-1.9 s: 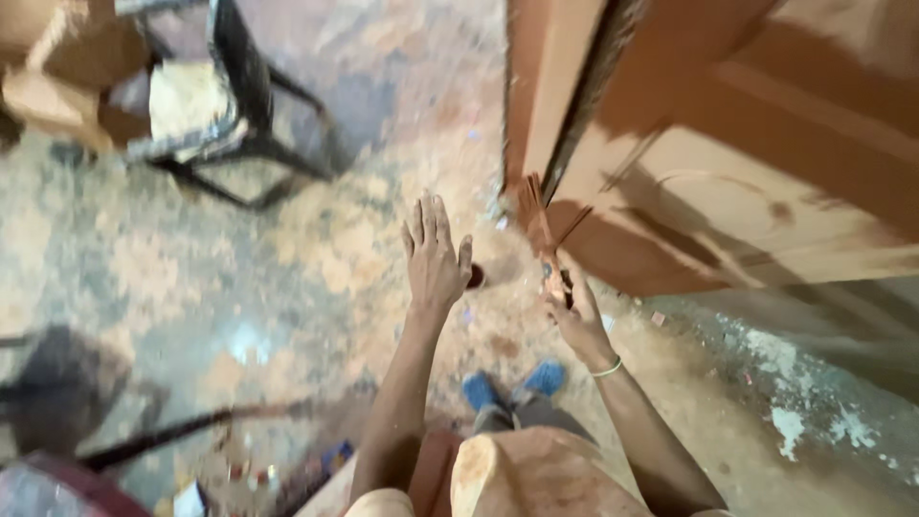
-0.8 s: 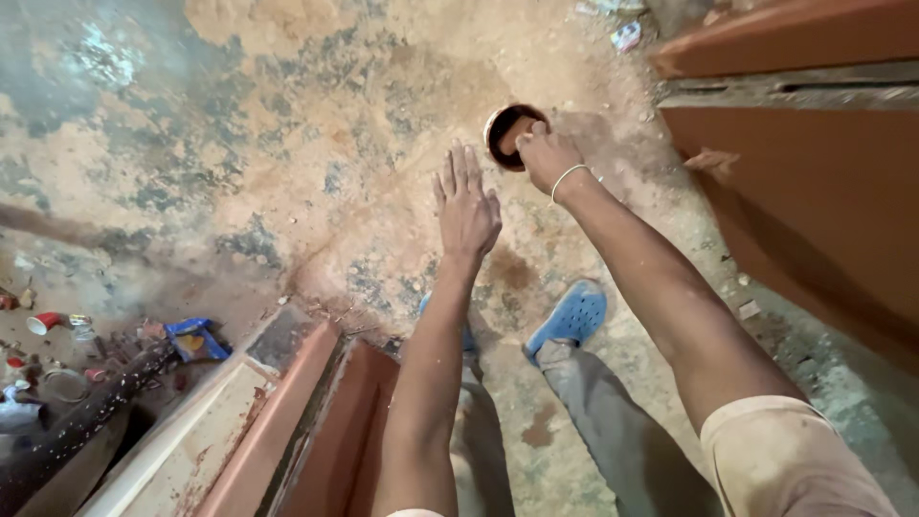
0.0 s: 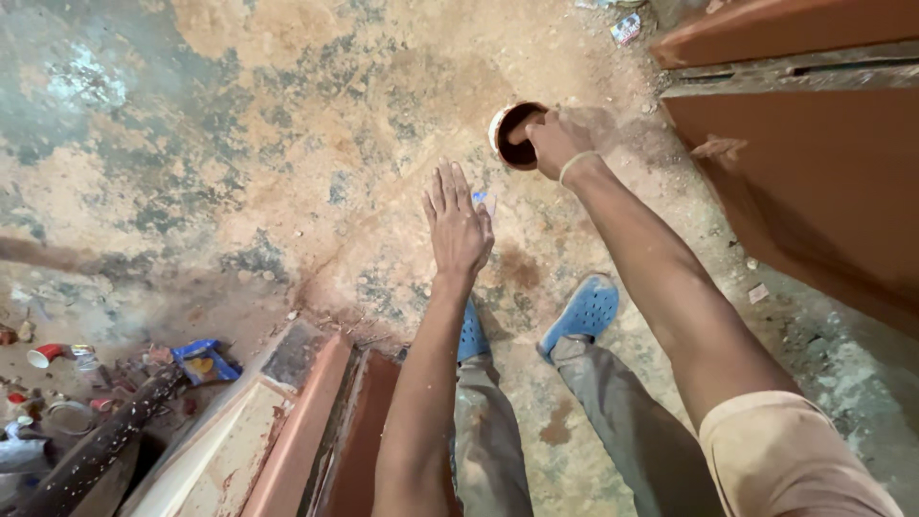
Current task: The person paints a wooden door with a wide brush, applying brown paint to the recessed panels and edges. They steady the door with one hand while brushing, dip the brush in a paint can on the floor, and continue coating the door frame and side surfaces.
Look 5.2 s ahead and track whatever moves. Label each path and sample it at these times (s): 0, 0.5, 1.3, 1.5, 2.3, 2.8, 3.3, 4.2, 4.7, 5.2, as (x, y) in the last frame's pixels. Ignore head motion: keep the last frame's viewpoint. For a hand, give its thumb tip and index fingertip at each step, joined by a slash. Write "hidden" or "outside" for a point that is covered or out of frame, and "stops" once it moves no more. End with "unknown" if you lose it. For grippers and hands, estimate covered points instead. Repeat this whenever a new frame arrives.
wide paintbrush with wooden handle: (526, 131) (538, 154) (712, 226) outside hidden hidden hidden hidden hidden hidden
left hand: (494, 185)/(452, 121) (507, 173)/(470, 106) (597, 252)/(566, 164) (797, 297)/(819, 138) unknown
right hand: (531, 140)/(514, 128) (566, 196)/(538, 141) (741, 276)/(714, 223) outside unknown

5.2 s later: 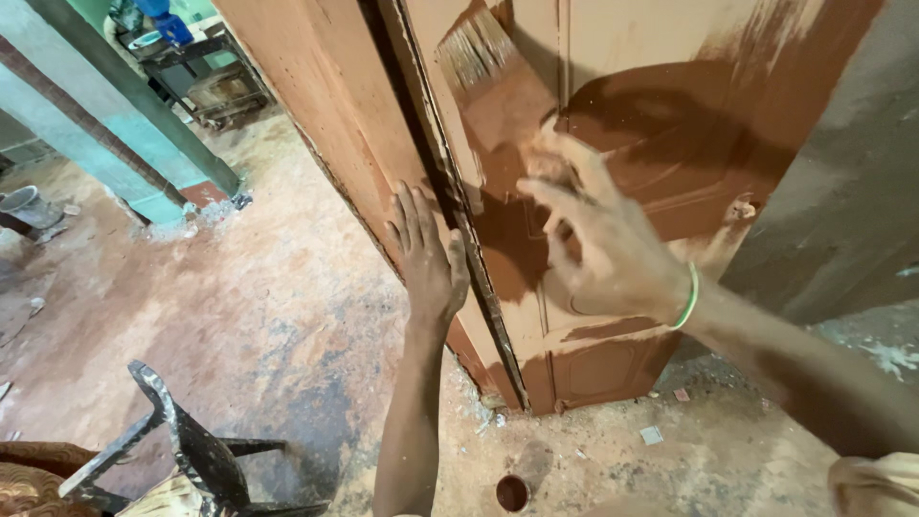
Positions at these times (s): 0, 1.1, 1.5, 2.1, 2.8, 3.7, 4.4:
wide paintbrush with wooden handle: (520, 122) (535, 302) (522, 146) (529, 292) (553, 94) (603, 72) (726, 33)
left hand: (453, 230)/(414, 188) (437, 236)/(392, 198) (438, 224)/(396, 183) (429, 221)/(386, 180) (451, 200)/(406, 155) (476, 197)/(431, 152) (528, 169)/(484, 114)
right hand: (563, 237)/(522, 187) (568, 329)/(527, 320) (523, 180)/(513, 172) (572, 334)/(521, 305) (597, 137)/(571, 128) (614, 120)/(614, 109) (718, 60)/(723, 60)

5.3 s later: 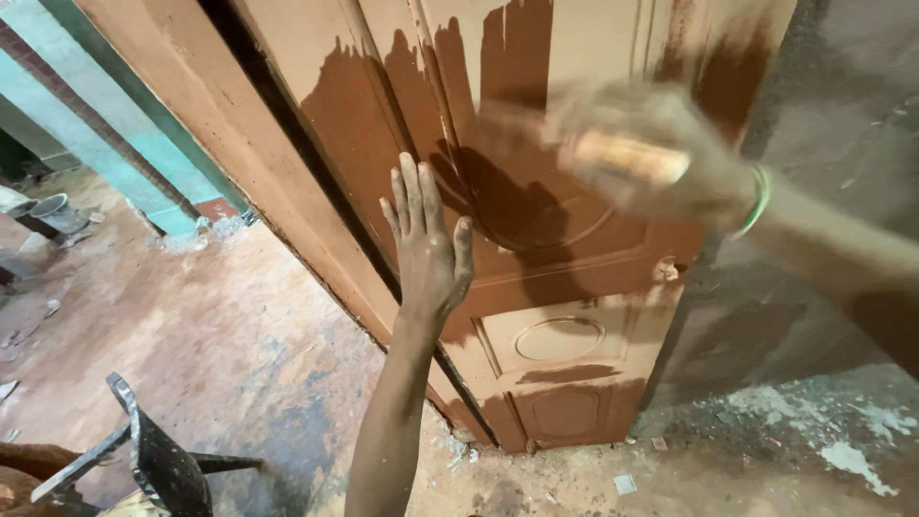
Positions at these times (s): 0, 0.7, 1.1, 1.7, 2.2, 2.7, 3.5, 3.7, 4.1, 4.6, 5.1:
wide paintbrush with wooden handle: (567, 139) (581, 276) (704, 72) (679, 140) (634, 265) (813, 41) (880, 30) (797, 76) (779, 213) (740, 229) (807, 165)
left hand: (463, 218)/(421, 165) (473, 214)/(429, 161) (501, 200)/(454, 145) (525, 219)/(486, 166) (537, 228)/(499, 172) (536, 218)/(500, 163) (573, 205)/(534, 145) (611, 187)/(567, 126) (626, 185)/(584, 124) (612, 192)/(568, 130) (614, 192)/(571, 131)
right hand: (564, 162)/(564, 158) (592, 314)/(574, 300) (700, 97)/(699, 86) (684, 179)/(671, 164) (673, 288)/(612, 295) (786, 86)/(809, 60) (870, 76)/(885, 55) (821, 114)/(821, 96) (787, 251)/(771, 228) (750, 258)/(757, 242) (814, 186)/(859, 190)

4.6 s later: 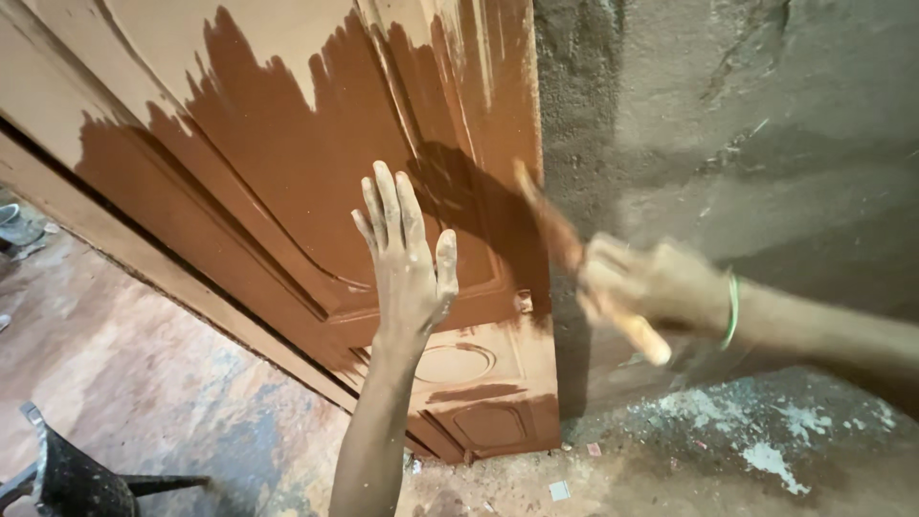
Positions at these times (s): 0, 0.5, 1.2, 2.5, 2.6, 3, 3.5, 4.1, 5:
wide paintbrush with wooden handle: (582, 264) (611, 212) (598, 131) (495, 244) (498, 160) (488, 307) (522, 252) (511, 304) (493, 338)
left hand: (448, 233)/(398, 176) (453, 232)/(403, 175) (456, 228)/(409, 173) (398, 254)/(349, 200) (396, 254)/(349, 199) (383, 272)/(338, 220) (386, 305)/(346, 262) (322, 326)/(279, 287) (320, 317)/(285, 273)
right hand: (590, 293)/(596, 278) (615, 232)/(654, 237) (594, 186)/(614, 174) (488, 285)/(490, 270) (494, 165)/(499, 173) (487, 328)/(500, 324) (521, 309)/(513, 288) (483, 330)/(497, 326) (479, 351)/(487, 344)

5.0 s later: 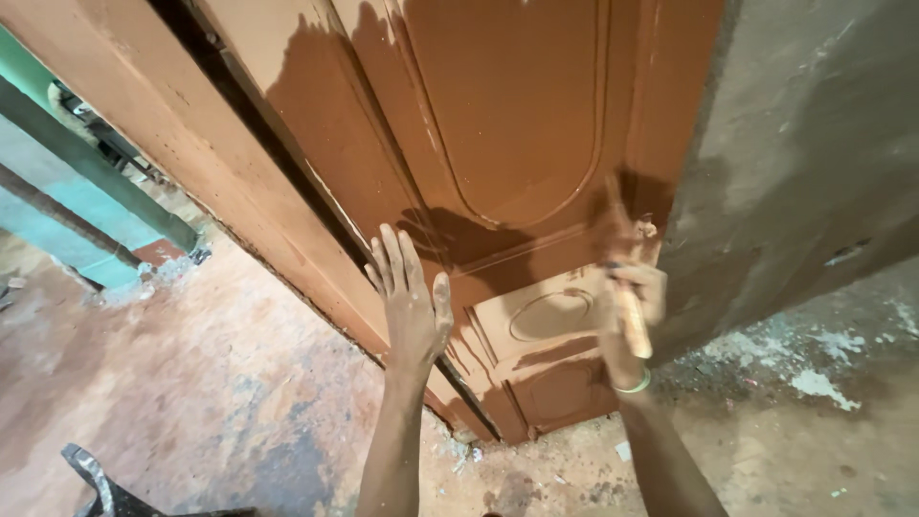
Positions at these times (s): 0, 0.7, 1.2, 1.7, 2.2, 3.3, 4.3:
wide paintbrush with wooden handle: (623, 266) (561, 290) (559, 284) (542, 299) (652, 276) (529, 334) (469, 336)
left hand: (441, 273)/(399, 233) (447, 274)/(407, 234) (453, 277)/(412, 237) (436, 290)/(395, 251) (434, 292)/(394, 254) (433, 311)/(396, 276) (402, 307)/(363, 274)
right hand: (608, 282)/(617, 273) (566, 326)/(556, 306) (566, 319)/(553, 304) (547, 308)/(550, 295) (639, 292)/(655, 284) (529, 361)/(521, 349) (487, 360)/(462, 345)

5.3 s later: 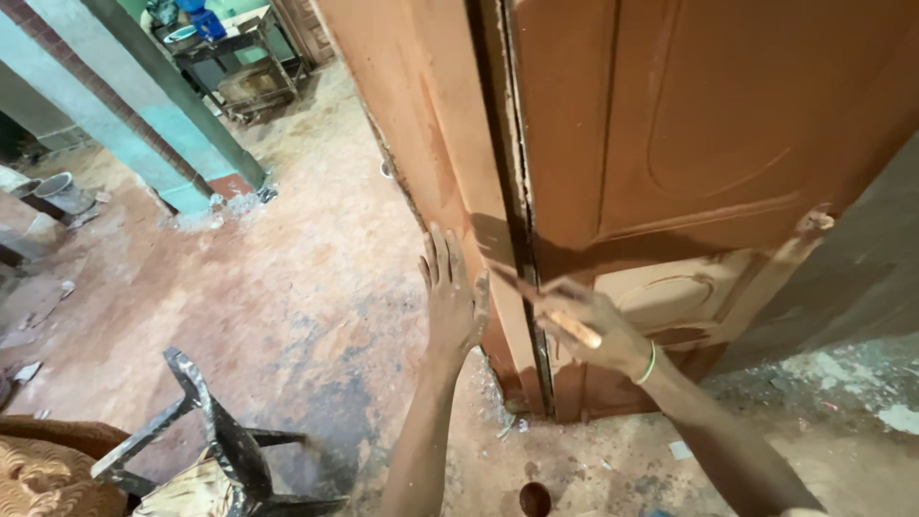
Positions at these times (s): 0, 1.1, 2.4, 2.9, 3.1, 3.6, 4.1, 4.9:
wide paintbrush with wooden handle: (540, 302) (530, 216) (537, 308) (536, 367) (544, 322) (535, 366) (522, 308) (531, 353)
left hand: (483, 272)/(447, 232) (468, 277)/(430, 241) (482, 289)/(454, 258) (479, 289)/(452, 258) (481, 290)/(454, 260) (473, 293)/(448, 264) (469, 293)/(443, 263) (477, 291)/(451, 261)
right hand: (539, 328)/(533, 313) (538, 253)/(536, 226) (535, 333)/(540, 329) (531, 371)/(532, 362) (536, 342)/(537, 336) (524, 367)/(528, 357) (516, 335)/(519, 324) (522, 362)/(522, 354)

